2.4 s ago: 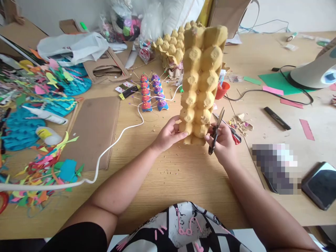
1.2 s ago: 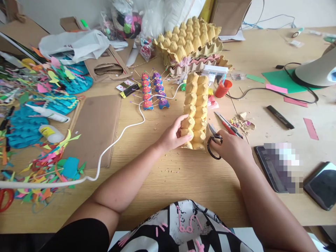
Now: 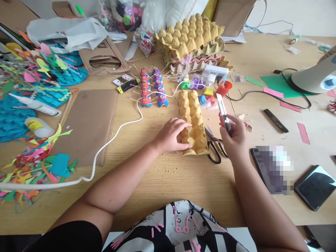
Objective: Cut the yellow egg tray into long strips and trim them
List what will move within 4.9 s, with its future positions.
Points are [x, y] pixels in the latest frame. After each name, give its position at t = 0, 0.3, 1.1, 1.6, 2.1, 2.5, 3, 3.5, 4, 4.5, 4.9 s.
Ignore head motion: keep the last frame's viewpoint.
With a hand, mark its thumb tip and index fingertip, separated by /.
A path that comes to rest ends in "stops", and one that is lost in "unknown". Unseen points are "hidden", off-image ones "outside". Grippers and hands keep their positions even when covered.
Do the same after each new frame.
red utility knife: [224, 116] [218, 120] [213, 103] [214, 106] [207, 104] [196, 108] [188, 108] stops
right hand: [221, 128]/[223, 116] [219, 126]/[222, 117] [212, 113]/[212, 107] [212, 114]/[214, 111] [209, 114]/[211, 110] [203, 119]/[202, 104] [197, 117]/[198, 108] [193, 118]/[194, 105] [196, 120]/[195, 100] [196, 121]/[195, 106] [196, 122]/[195, 105]

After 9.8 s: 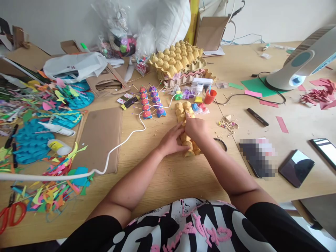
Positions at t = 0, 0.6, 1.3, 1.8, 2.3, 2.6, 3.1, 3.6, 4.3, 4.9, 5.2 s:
red utility knife: [186, 118] [191, 125] [189, 126] [188, 124] [187, 122] [188, 126] [189, 127] [187, 122] [192, 132] stops
right hand: [188, 125]/[188, 112] [194, 131]/[193, 121] [192, 139]/[190, 119] [193, 137]/[190, 117] [190, 134]/[189, 116] [192, 143]/[191, 121] [192, 142]/[191, 121] [191, 132]/[190, 117] [195, 141]/[194, 129] [194, 137]/[193, 127] [195, 141]/[194, 128]

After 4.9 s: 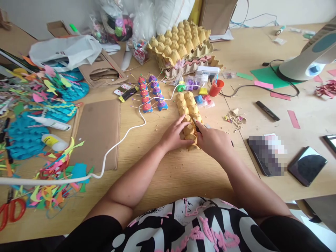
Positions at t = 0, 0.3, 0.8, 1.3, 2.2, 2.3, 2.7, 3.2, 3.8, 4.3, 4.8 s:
red utility knife: [196, 127] [197, 128] [196, 127] [197, 127] [195, 119] [195, 120] [198, 119] [193, 118] [191, 115] [192, 111] [190, 108]
right hand: [199, 133]/[198, 122] [200, 137]/[199, 123] [200, 135]/[198, 122] [199, 135]/[199, 123] [198, 126]/[197, 115] [197, 127]/[198, 116] [200, 123]/[198, 114] [199, 128]/[196, 113] [195, 125]/[194, 111] [196, 116]/[194, 107] [190, 108]/[191, 109]

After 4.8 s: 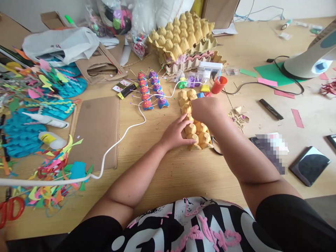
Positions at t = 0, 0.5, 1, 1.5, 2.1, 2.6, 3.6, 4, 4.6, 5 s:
red utility knife: [191, 106] [190, 102] [191, 108] [199, 119] [195, 114] [197, 117] [197, 116] [199, 122] [198, 128] [201, 129]
right hand: [192, 106]/[193, 106] [190, 104]/[194, 104] [193, 115]/[191, 102] [205, 122]/[200, 113] [200, 120]/[197, 117] [201, 123]/[198, 113] [204, 122]/[203, 122] [208, 128]/[202, 125] [203, 139]/[200, 122] [205, 135]/[203, 124]

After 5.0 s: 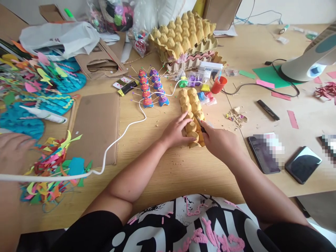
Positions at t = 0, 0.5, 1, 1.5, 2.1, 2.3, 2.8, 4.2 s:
red utility knife: [202, 127] [205, 135] [204, 132] [203, 139] [202, 138] [203, 136] [206, 137] [205, 150]
right hand: [205, 134]/[203, 122] [210, 139]/[205, 129] [212, 137]/[206, 129] [209, 146]/[206, 131] [207, 147]/[205, 132] [210, 144]/[205, 131] [211, 140]/[205, 130] [215, 167]/[209, 146]

